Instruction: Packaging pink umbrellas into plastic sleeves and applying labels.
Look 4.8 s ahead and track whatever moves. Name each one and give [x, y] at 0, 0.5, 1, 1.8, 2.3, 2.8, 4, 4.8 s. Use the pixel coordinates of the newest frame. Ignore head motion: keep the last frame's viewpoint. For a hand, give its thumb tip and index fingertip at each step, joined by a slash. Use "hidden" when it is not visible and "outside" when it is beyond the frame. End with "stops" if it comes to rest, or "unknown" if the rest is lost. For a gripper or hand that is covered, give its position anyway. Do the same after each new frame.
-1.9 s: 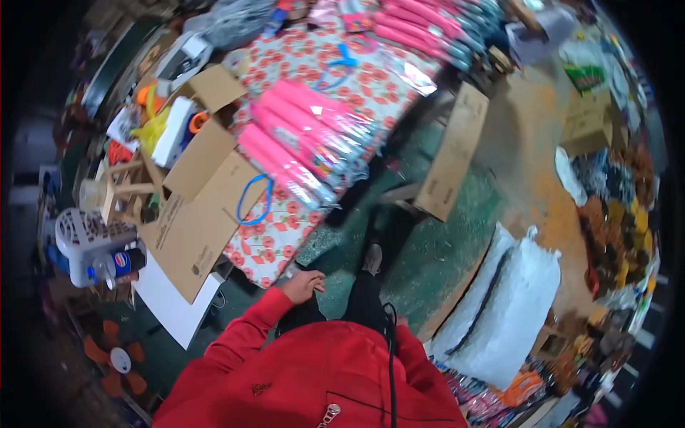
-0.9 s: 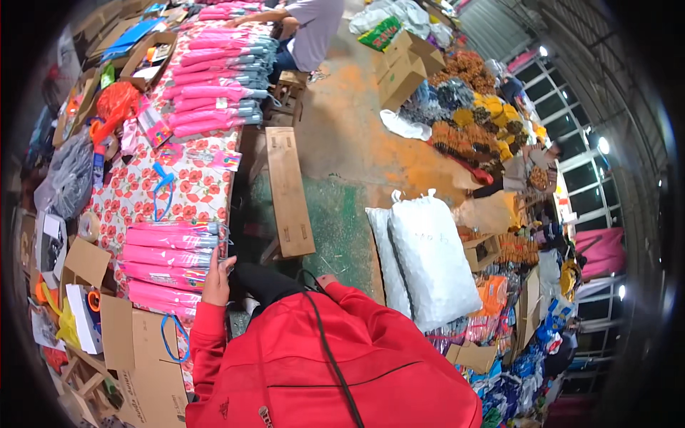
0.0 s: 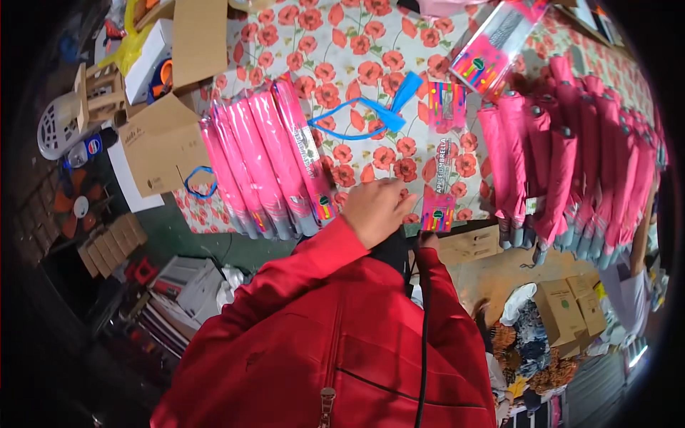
clear and pink printed plastic sleeve: [442, 160] [447, 158] [404, 141] [403, 210] [389, 251] [387, 262] [363, 258] [280, 309]
pink folded umbrella: [557, 193] [557, 193] [557, 193] [557, 193] [557, 193] [557, 193] [556, 214] [398, 220]
left hand: [414, 195]/[399, 195] [433, 196]/[421, 189] [387, 176]/[384, 166] [388, 235]/[384, 216] [383, 267]/[380, 245] [391, 279]/[395, 262] [359, 275]/[358, 256] [272, 337]/[283, 331]
right hand: [416, 240]/[419, 243] [451, 227]/[463, 218] [453, 231]/[462, 222] [461, 213]/[462, 208] [468, 199]/[469, 198] [462, 199]/[465, 197] [507, 270]/[514, 260] [464, 289]/[469, 280]

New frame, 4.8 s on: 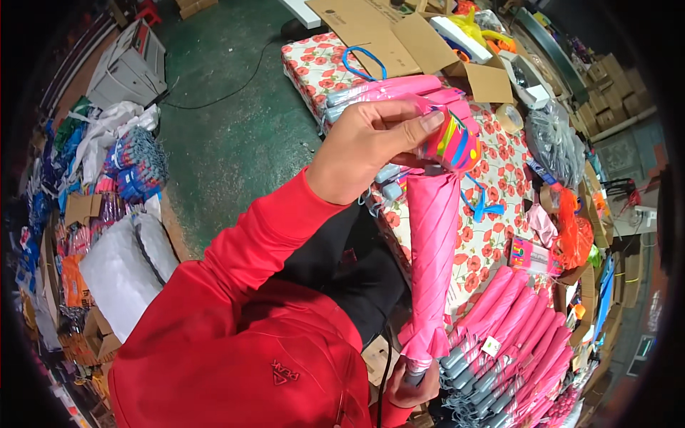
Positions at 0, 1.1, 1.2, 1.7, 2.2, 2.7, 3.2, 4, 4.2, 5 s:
clear and pink printed plastic sleeve: [447, 137] [395, 139] [396, 140] [374, 124] [325, 116] [297, 108] [279, 117] [341, 157] [334, 156] [321, 151]
pink folded umbrella: [431, 251] [396, 238] [397, 239] [383, 236] [346, 206] [322, 198] [310, 190] [328, 212] [323, 212] [316, 218]
left hand: [430, 118]/[436, 136] [392, 168]/[394, 148] [391, 168]/[393, 147] [354, 161]/[381, 133] [322, 147]/[352, 137] [297, 150]/[321, 142] [291, 150]/[306, 140] [330, 202]/[344, 200] [331, 198]/[343, 192] [327, 178]/[333, 174]
right hand: [400, 360]/[424, 351] [374, 332]/[392, 324] [373, 332]/[390, 324] [372, 334]/[366, 327] [357, 311]/[352, 302] [341, 294]/[338, 282] [340, 273]/[351, 258] [338, 239]/[340, 215] [345, 239]/[348, 213] [320, 265]/[320, 242]

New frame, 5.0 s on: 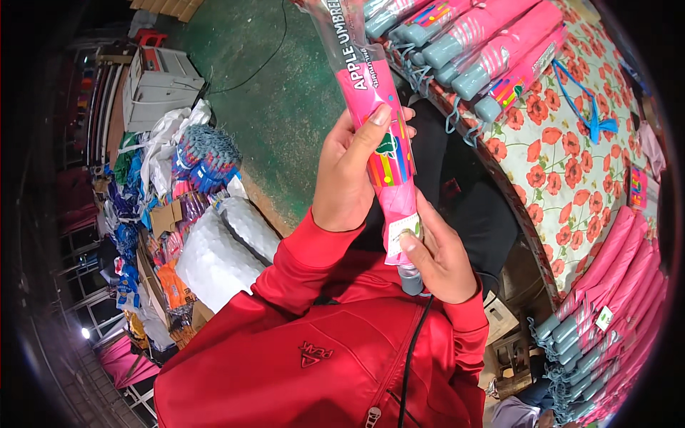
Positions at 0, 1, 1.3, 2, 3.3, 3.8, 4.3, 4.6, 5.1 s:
clear and pink printed plastic sleeve: [362, 77] [356, 99] [286, 94] [341, 89] [424, 53] [469, 9] [475, 9] stops
pink folded umbrella: [387, 171] [384, 171] [353, 153] [353, 107] [426, 74] [465, 14] [470, 9] stops
left hand: [382, 113]/[393, 104] [410, 177]/[409, 144] [341, 125]/[341, 106] [409, 164]/[413, 128] [447, 166]/[440, 105] [442, 34]/[447, 5] [481, 58]/[489, 36] [575, 130]/[578, 126] [628, 167]/[622, 162]
right hand: [407, 233]/[403, 200] [396, 226]/[407, 197] [410, 238]/[417, 217] [399, 221]/[417, 210] [429, 234]/[437, 218] [469, 235]/[476, 224] [565, 229]/[568, 223] [570, 231]/[575, 226] [562, 221]/[569, 224]

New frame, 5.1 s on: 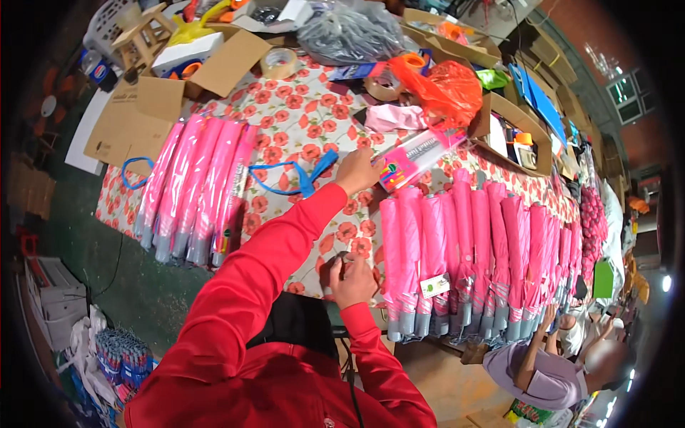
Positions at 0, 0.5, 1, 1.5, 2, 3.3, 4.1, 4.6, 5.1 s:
small stack of printed plastic sleeves: [420, 156] [420, 156] [424, 156] [426, 155] [415, 155] [331, 185] stops
clear and pink printed plastic sleeve: hidden hidden hidden hidden hidden hidden [329, 198] [299, 237] [270, 271]
left hand: [377, 162]/[371, 164] [386, 185]/[385, 172] [392, 169]/[387, 169] [418, 150]/[410, 170] [403, 162]/[400, 165] [310, 219]/[311, 210] [316, 211]/[325, 197] [286, 246]/[300, 228] [258, 275]/[274, 258]
right hand: [341, 261]/[349, 257] [340, 272]/[348, 270] [338, 275]/[346, 272] [336, 274]/[345, 271] [335, 268]/[344, 267] [338, 276]/[347, 273] [347, 277]/[354, 270] [402, 328]/[418, 320] [401, 306]/[423, 305]

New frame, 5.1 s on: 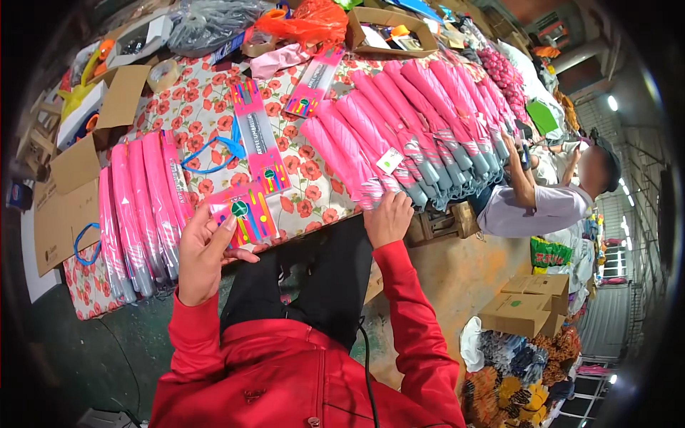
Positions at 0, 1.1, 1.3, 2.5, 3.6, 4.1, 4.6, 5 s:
clear and pink printed plastic sleeve: [241, 212] [235, 216] [226, 199] [239, 179] [255, 162] [264, 156] [239, 151] [229, 162]
pink folded umbrella: [342, 166] [396, 179] [413, 203] [316, 251] [313, 254] [313, 253] [294, 246] [277, 237]
left hand: [233, 221]/[239, 201] [218, 223]/[222, 208] [204, 201]/[218, 198] [223, 184]/[232, 178] [261, 194]/[263, 159] [249, 205]/[269, 169] [257, 186]/[281, 158] [248, 200]/[278, 174]
right hand: [374, 206]/[391, 193] [378, 295]/[386, 260] [383, 322]/[400, 295] [377, 327]/[391, 313] [354, 331]/[358, 317] [359, 334]/[346, 329] [352, 304]/[323, 310] [339, 301]/[323, 297]

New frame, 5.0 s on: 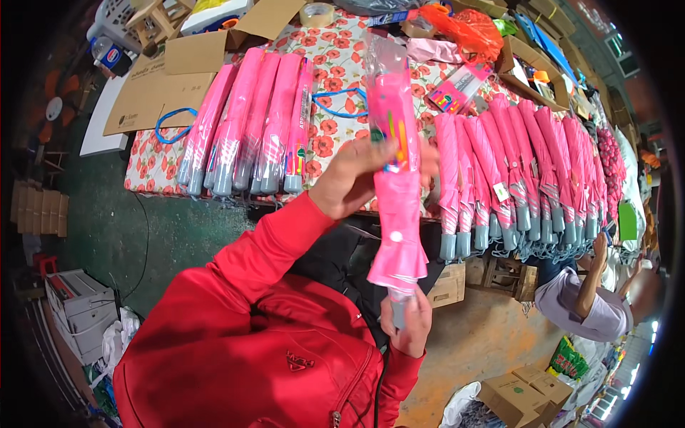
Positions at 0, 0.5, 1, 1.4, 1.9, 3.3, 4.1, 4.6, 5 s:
clear and pink printed plastic sleeve: [390, 105] [407, 130] [340, 92] [395, 139] [406, 164] [399, 174] [424, 195] [441, 192] [387, 141]
pink folded umbrella: [398, 198] [408, 184] [363, 205] [383, 231] [386, 248] [384, 256] [398, 262] [416, 247] [388, 214]
left hand: [397, 147]/[425, 141] [407, 244]/[437, 221] [357, 135]/[373, 126] [395, 195]/[403, 174] [412, 214]/[417, 193] [408, 214]/[410, 206] [424, 250]/[429, 238] [422, 278]/[429, 256] [410, 238]/[415, 215]
right hand: [411, 292]/[395, 280] [415, 295]/[385, 289] [390, 297]/[371, 293] [399, 298]/[410, 268] [385, 296]/[394, 277] [384, 298]/[396, 275] [400, 281]/[394, 285] [401, 288]/[405, 269] [385, 291]/[387, 276]

